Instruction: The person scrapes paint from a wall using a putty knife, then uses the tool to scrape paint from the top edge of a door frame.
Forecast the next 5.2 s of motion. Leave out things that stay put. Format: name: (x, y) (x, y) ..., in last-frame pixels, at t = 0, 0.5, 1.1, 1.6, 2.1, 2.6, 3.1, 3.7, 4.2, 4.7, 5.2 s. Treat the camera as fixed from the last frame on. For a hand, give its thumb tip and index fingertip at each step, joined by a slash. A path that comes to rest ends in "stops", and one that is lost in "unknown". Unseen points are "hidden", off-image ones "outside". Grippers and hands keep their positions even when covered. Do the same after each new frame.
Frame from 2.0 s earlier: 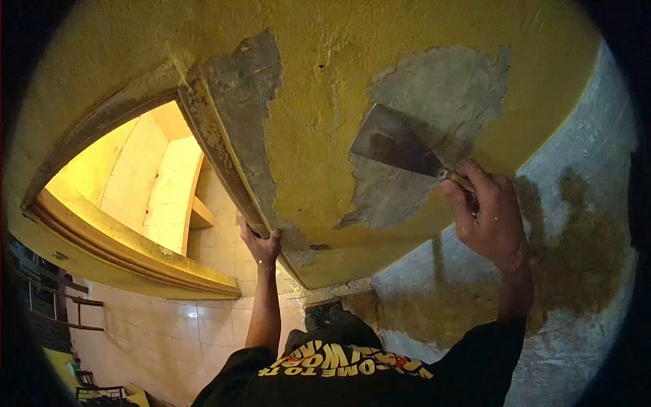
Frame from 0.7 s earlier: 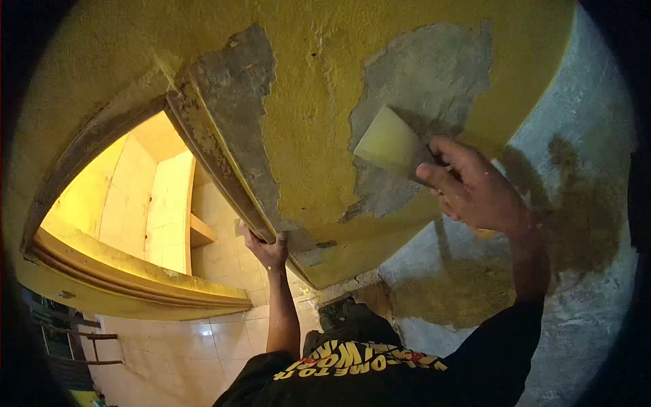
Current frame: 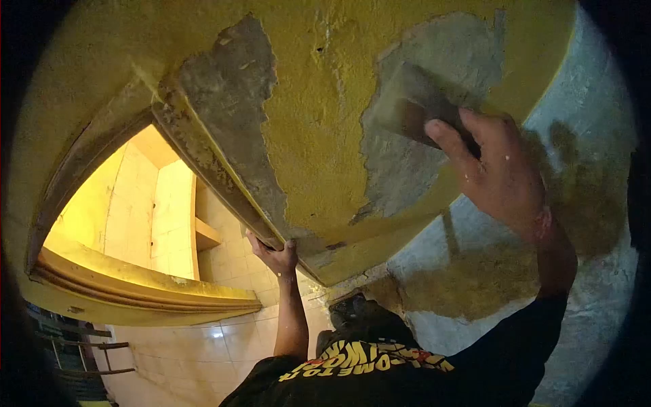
putty knife with wooden handle: (448, 127) (456, 127) (423, 120) (436, 136) (426, 148) (417, 153) (415, 160) (417, 149) (411, 139) (424, 134) (441, 109)
right hand: (428, 127)/(457, 141) (434, 126)/(452, 138) (418, 130)/(435, 140) (417, 145)/(438, 143) (408, 156)/(433, 163) (402, 157)/(422, 175) (401, 159)/(411, 177) (405, 152)/(409, 169) (394, 141)/(399, 157) (407, 131)/(408, 147) (430, 106)/(432, 139)

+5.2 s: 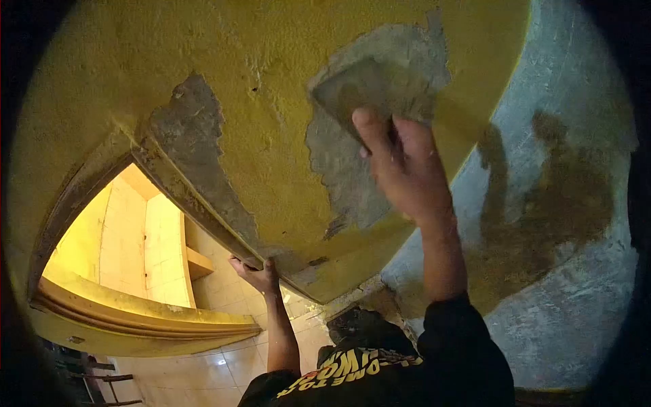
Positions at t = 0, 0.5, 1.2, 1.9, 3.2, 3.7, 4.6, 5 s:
putty knife with wooden handle: (378, 122) (386, 117) (385, 106) (392, 214) (377, 285) (380, 282) (399, 204) (395, 214)
left hand: (270, 260)/(239, 246) (269, 262)/(242, 244) (269, 260)/(240, 244) (267, 260)/(238, 245) (392, 297)/(390, 277) (383, 286)/(380, 270) (250, 253)/(229, 244) (256, 253)/(230, 243)
right hand: (365, 122)/(376, 151) (370, 99)/(392, 141) (372, 101)/(395, 138) (387, 225)/(388, 225) (382, 277)/(374, 281) (376, 293)/(368, 280) (470, 187)/(435, 195) (433, 203)/(413, 217)

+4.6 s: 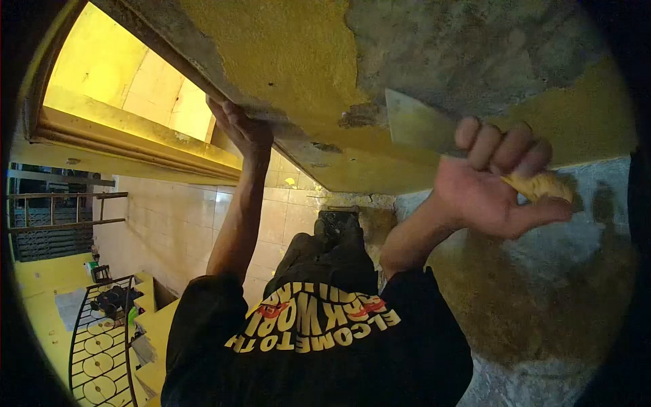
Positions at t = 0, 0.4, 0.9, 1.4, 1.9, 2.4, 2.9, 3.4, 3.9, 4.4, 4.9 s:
putty knife with wooden handle: (463, 144) (447, 155) (423, 146) (445, 171) (442, 159) (428, 147) (451, 170) (455, 175) (411, 155) (463, 172) (446, 215)
left hand: (225, 98)/(216, 81) (233, 101)/(221, 81) (235, 104)/(216, 83) (240, 102)/(216, 84) (243, 103)/(214, 90) (244, 106)/(221, 97) (242, 98)/(220, 90) (240, 100)/(222, 92) (243, 101)/(220, 96) (251, 99)/(225, 97) (245, 103)/(217, 87)
right hand: (567, 218)/(525, 181) (513, 187)/(468, 181) (491, 232)/(461, 221) (466, 199)/(444, 192) (479, 234)/(458, 221) (467, 221)/(439, 210) (491, 272)/(482, 225) (512, 274)/(499, 224) (448, 247)/(438, 236) (527, 222)/(508, 211) (524, 223)/(498, 235)

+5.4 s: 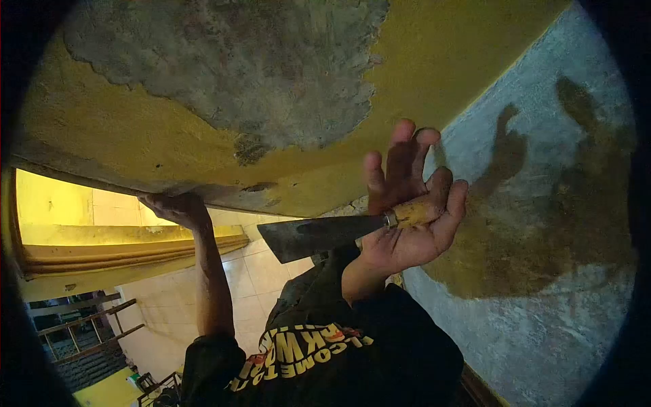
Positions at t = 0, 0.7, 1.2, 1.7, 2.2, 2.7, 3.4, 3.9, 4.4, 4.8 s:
putty knife with wooden handle: (361, 226) (351, 227) (363, 179) (340, 164) (334, 162) (348, 205) (285, 373) (280, 381) (271, 378) (266, 384)
left hand: (153, 191)/(140, 183) (164, 191)/(144, 180) (164, 187)/(139, 184) (168, 182)/(143, 182) (156, 193)/(139, 183) (160, 201)/(145, 189) (214, 310)/(214, 275) (211, 335)/(205, 293) (205, 339)/(203, 298) (178, 317)/(202, 308)
right hand: (463, 182)/(435, 220) (473, 181)/(432, 205) (490, 194)/(445, 205) (381, 228)/(379, 207) (362, 186)/(373, 187) (472, 195)/(414, 204) (328, 270)/(292, 356) (299, 310)/(303, 361) (289, 297)/(276, 371) (280, 313)/(278, 381)

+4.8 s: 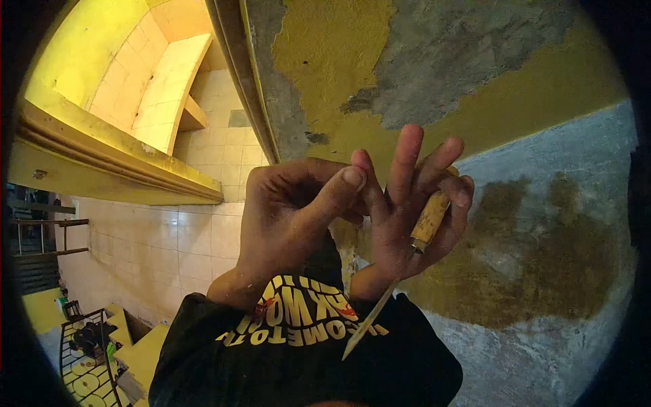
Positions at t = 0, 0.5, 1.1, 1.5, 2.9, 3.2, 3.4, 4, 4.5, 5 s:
putty knife with wooden handle: (407, 267) (416, 264) (414, 245) (394, 213) (387, 216) (422, 224) (398, 247) (458, 201) (480, 203) (496, 227)
left hand: (361, 175)/(365, 182) (360, 177)/(364, 194) (296, 162)/(278, 193) (259, 199)/(302, 215) (412, 248)/(396, 266) (372, 165)/(394, 192) (418, 187)/(435, 210) (410, 127)/(435, 148) (453, 157)/(464, 126) (475, 191)/(476, 185)
right hand: (468, 181)/(473, 222) (463, 174)/(475, 207) (469, 182)/(478, 184) (371, 213)/(362, 166) (400, 203)/(383, 215) (415, 202)/(409, 205) (385, 250)/(382, 248) (482, 189)/(470, 188) (513, 189)/(501, 163) (533, 200)/(516, 146)

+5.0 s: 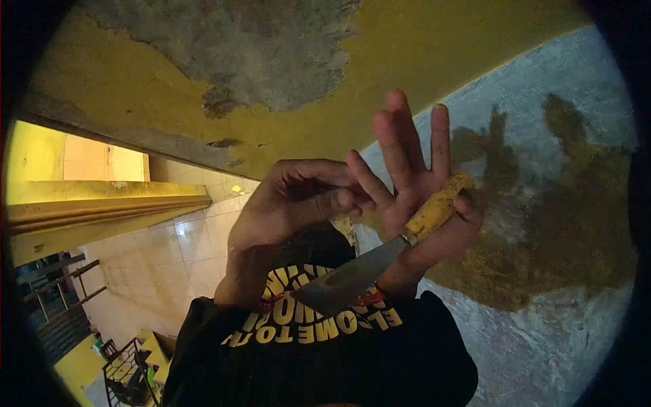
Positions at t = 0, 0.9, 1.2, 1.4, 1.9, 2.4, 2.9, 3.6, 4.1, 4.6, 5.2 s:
putty knife with wooden handle: (389, 250) (391, 258) (369, 228) (370, 170) (317, 120) (279, 128) (324, 127) (322, 136) (305, 140) (289, 125) (289, 129)
left hand: (349, 195)/(364, 179) (340, 190)/(357, 200) (317, 181)/(328, 169) (237, 185)/(232, 166) (146, 149)/(152, 131) (143, 164)/(157, 146) (155, 158)/(141, 159) (162, 147)/(136, 158) (163, 148)/(138, 159) (163, 152)/(141, 158) (148, 159)/(157, 146)
right hand: (469, 195)/(431, 98) (439, 203)/(413, 106) (424, 173)/(406, 126) (445, 131)/(417, 146) (419, 129)/(379, 148) (323, 146)/(307, 153) (374, 159)/(355, 162) (369, 171)/(352, 179) (342, 181)/(322, 182) (332, 173)/(321, 172) (339, 167)/(312, 166)

